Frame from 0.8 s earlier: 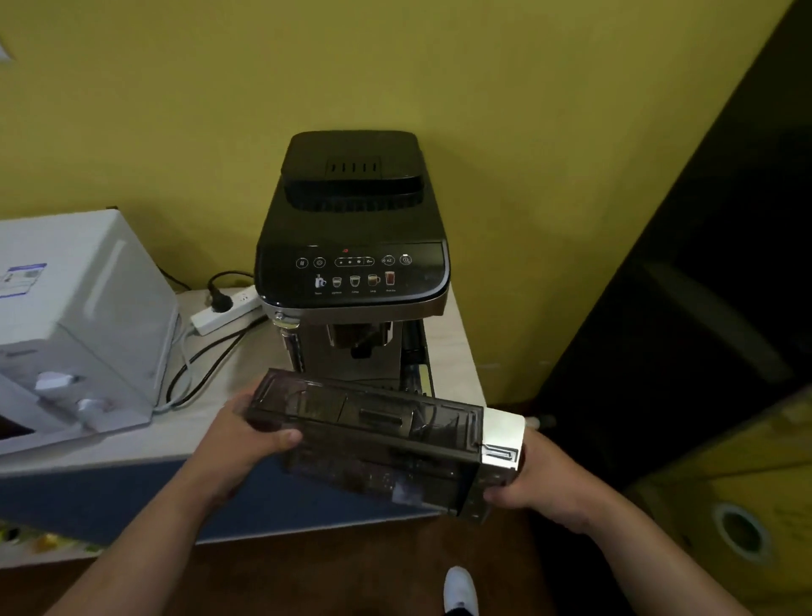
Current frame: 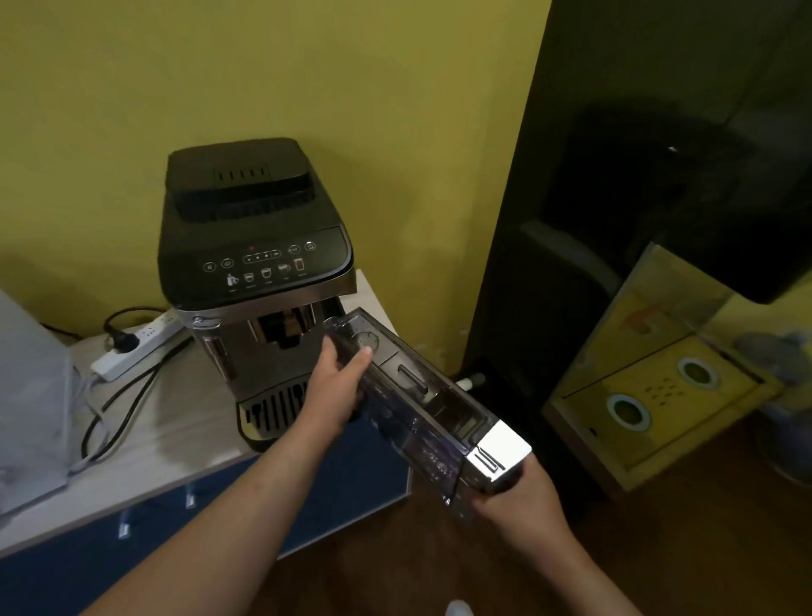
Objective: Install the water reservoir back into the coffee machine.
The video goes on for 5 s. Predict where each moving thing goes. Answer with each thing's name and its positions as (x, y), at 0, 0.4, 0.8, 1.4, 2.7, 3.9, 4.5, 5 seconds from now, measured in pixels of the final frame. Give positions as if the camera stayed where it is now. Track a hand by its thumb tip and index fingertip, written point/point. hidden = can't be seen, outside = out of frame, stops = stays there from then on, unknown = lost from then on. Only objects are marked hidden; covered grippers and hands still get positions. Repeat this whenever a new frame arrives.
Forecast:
clear water reservoir with silver end: (421, 413) (406, 398) (391, 381) (382, 372) (368, 354) (353, 339) (347, 325) (347, 334)
left hand: (369, 352)/(360, 335) (362, 334)/(339, 318) (371, 334)/(347, 318) (354, 325)/(349, 322) (347, 317)/(353, 321) (234, 280)/(152, 256) stops
right hand: (457, 502)/(487, 447) (425, 484)/(453, 440) (392, 467)/(424, 429) (373, 452)/(406, 414) (345, 414)/(379, 381) (337, 380)/(365, 355) (321, 347)/(352, 329) (343, 330)/(354, 316)

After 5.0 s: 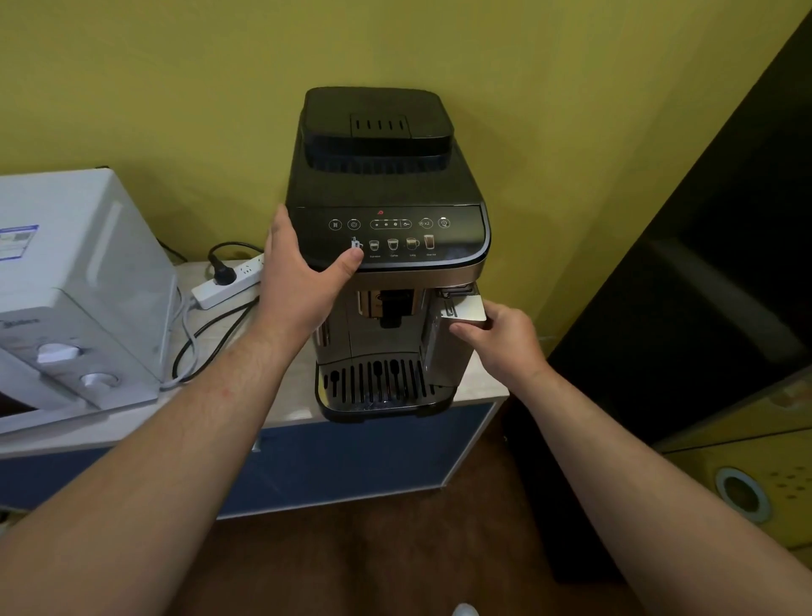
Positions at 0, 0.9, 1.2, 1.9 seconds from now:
right hand: (450, 323)/(461, 308) (442, 295)/(447, 286) stops

